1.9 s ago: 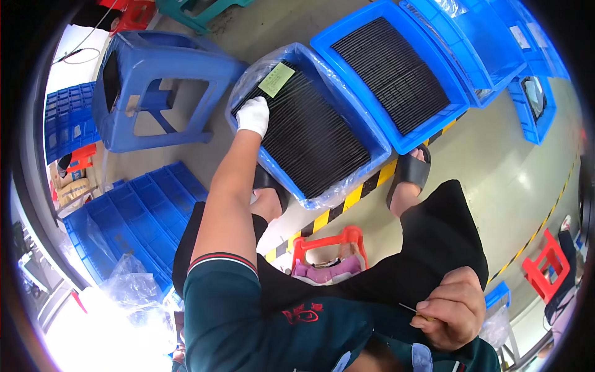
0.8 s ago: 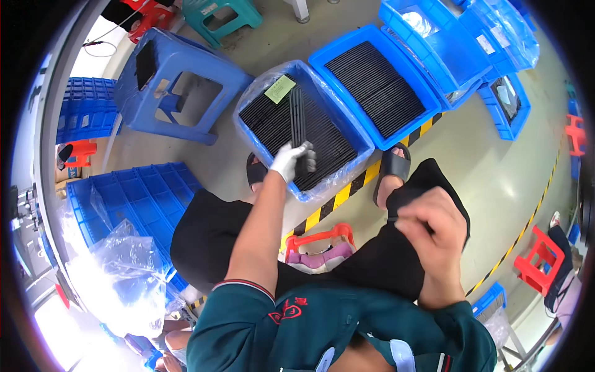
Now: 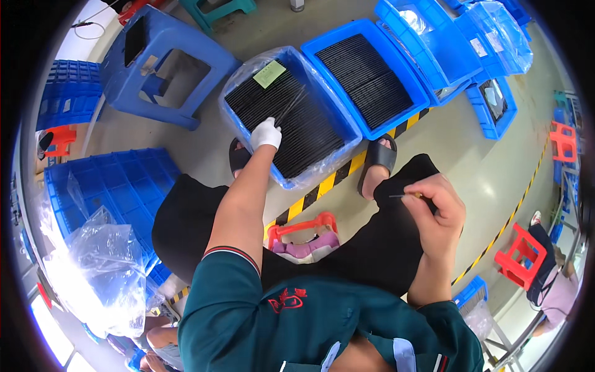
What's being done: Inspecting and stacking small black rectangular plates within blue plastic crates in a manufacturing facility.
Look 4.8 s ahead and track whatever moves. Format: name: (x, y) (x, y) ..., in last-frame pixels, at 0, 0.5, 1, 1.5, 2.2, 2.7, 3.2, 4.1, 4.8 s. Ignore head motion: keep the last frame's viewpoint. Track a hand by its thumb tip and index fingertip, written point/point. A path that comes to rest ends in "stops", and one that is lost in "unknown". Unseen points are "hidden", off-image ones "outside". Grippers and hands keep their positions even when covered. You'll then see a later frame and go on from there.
bundle of thin black strips: (285, 111) (279, 106) (296, 138) (309, 246) (314, 235) (304, 187) (217, 123) (227, 147) (206, 154)
small metal pin tool: (407, 195) (400, 193) (345, 186) (276, 178) (263, 147) hidden hidden hidden (293, 152)
left hand: (279, 129)/(271, 122) (270, 120)/(265, 119) (304, 153)/(307, 152) (321, 245)/(338, 243) (328, 227)/(364, 204) (308, 169)/(339, 165) (197, 112)/(209, 84) (215, 126)/(234, 98) (200, 131)/(212, 109)
right hand: (403, 197)/(411, 190) (399, 196)/(406, 188) (400, 141)/(397, 132) (269, 172)/(266, 172) (260, 126)/(248, 131) (340, 35)/(315, 47) (309, 66)/(300, 75) (320, 111)/(304, 100) (292, 159)/(291, 145)

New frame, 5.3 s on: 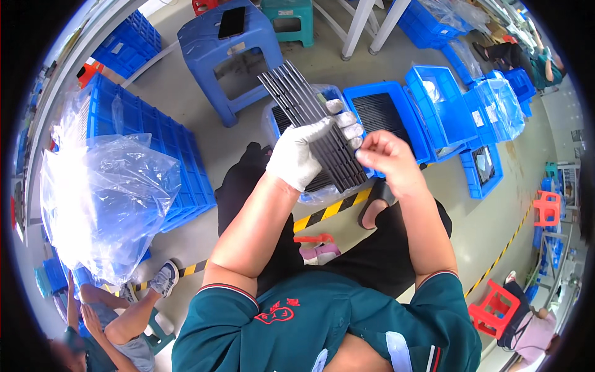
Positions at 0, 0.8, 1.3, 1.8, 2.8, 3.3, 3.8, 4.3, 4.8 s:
bundle of thin black strips: (313, 125) (344, 154) (340, 151) stops
small metal pin tool: (358, 151) (364, 132) (369, 133) (361, 135) (359, 133) (353, 133) (345, 143) (351, 131) (341, 139)
left hand: (329, 117)/(336, 105) (358, 156)/(368, 150) (356, 150)/(364, 144) (357, 151)/(368, 146) (350, 146)/(362, 141) (351, 147)/(362, 141) (352, 150)/(359, 143) (353, 148)/(364, 141) (350, 150)/(356, 143)
right hand: (358, 156)/(362, 147) (366, 136)/(366, 127) (369, 135)/(373, 131) (364, 134)/(368, 129) (360, 135)/(366, 130) (355, 134)/(359, 128) (352, 146)/(352, 137) (350, 136)/(354, 129) (346, 144)/(347, 135)

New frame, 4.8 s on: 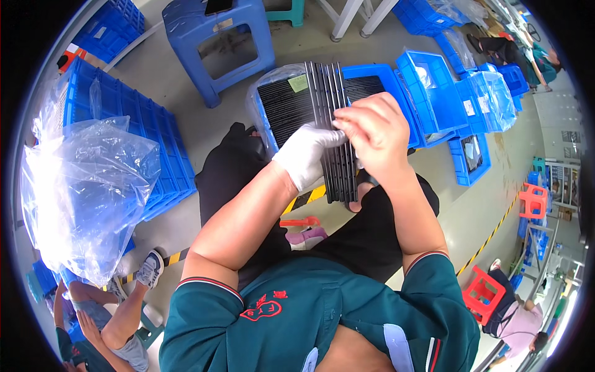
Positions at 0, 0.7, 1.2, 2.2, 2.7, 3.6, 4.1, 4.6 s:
small metal pin tool: (337, 119) (341, 113) (330, 122) (321, 122) (335, 120) (338, 116) (340, 117) (331, 121)
left hand: (344, 131)/(351, 123) (351, 130)/(359, 124) (349, 133)/(352, 126) (345, 134)/(349, 129) (354, 129)/(358, 120) (351, 132)/(361, 124) (356, 135)/(368, 128) (351, 133)/(359, 130)
right hand: (341, 124)/(343, 115) (345, 115)/(348, 109) (335, 126)/(340, 121) (326, 129)/(329, 124) (341, 123)/(343, 116) (341, 122)/(343, 109) (346, 122)/(346, 112) (338, 125)/(341, 117)

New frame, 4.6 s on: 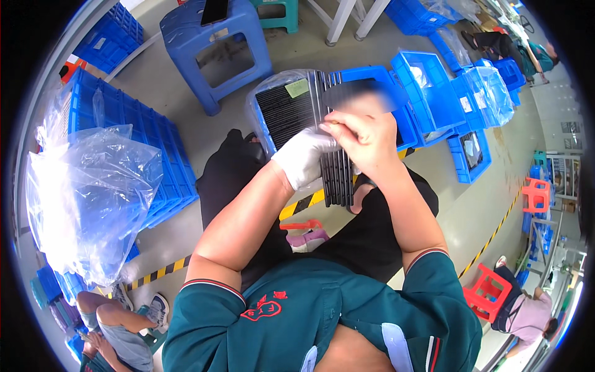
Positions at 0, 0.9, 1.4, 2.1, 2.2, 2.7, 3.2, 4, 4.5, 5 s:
bundle of thin black strips: (331, 138) (311, 118) (309, 119) stops
small metal pin tool: (324, 123) (343, 120) (342, 120) (335, 123) (334, 123) (331, 127) (329, 124) stops
left hand: (344, 134)/(352, 130) (320, 104)/(333, 102) (317, 103)/(329, 99) (317, 102)/(326, 100) (316, 102)/(325, 99) (316, 103)/(324, 99) (315, 102)/(326, 98) stops
right hand: (331, 126)/(332, 118) (347, 121)/(352, 116) (344, 125)/(349, 120) (336, 128)/(342, 123) (335, 127)/(341, 120) (333, 128)/(336, 123) stops

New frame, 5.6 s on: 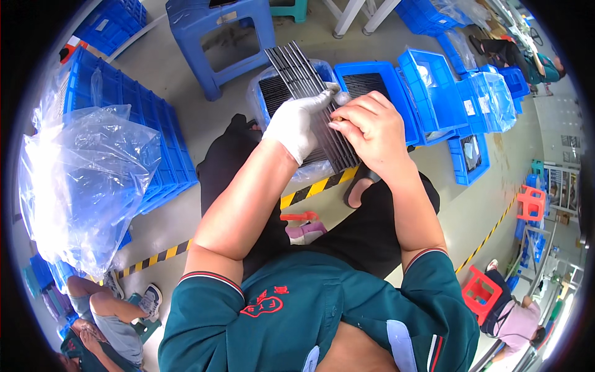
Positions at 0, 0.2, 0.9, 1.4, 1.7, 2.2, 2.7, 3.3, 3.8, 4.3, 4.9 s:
small metal pin tool: (333, 121) (339, 114) (327, 120) (329, 115) (325, 117) (323, 120) (327, 114) (323, 118) stops

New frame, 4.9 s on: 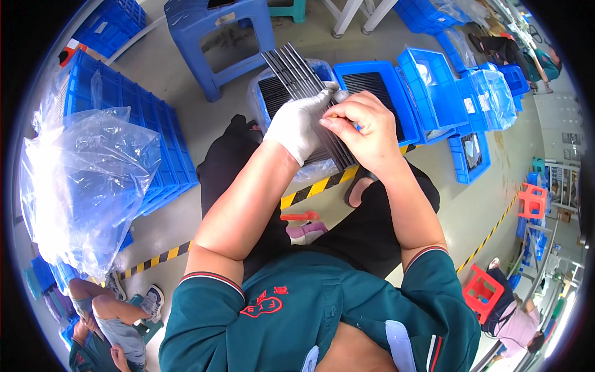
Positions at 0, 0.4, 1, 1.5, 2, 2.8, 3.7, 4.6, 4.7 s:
bundle of thin black strips: (310, 106) (310, 104) (312, 108) (311, 112) (349, 127) (371, 106) (369, 104) hidden hidden
small metal pin tool: (324, 118) (315, 123) (325, 119) (333, 124) (403, 197) (440, 186) (438, 185) (438, 186) (438, 192)
left hand: (324, 89)/(337, 86) (324, 92)/(333, 89) (327, 92)/(334, 89) (321, 101)/(331, 100) (360, 123)/(361, 126) (369, 108)/(366, 106) (370, 109)/(368, 102) (371, 108)/(371, 104) (382, 112)/(380, 107)
right hand: (329, 121)/(331, 115) (324, 128)/(326, 121) (331, 124)/(335, 117) (336, 130)/(342, 125) (401, 201)/(407, 197) (441, 192)/(445, 186) (440, 191)/(444, 185) (440, 191)/(443, 186) (440, 195)/(442, 191)

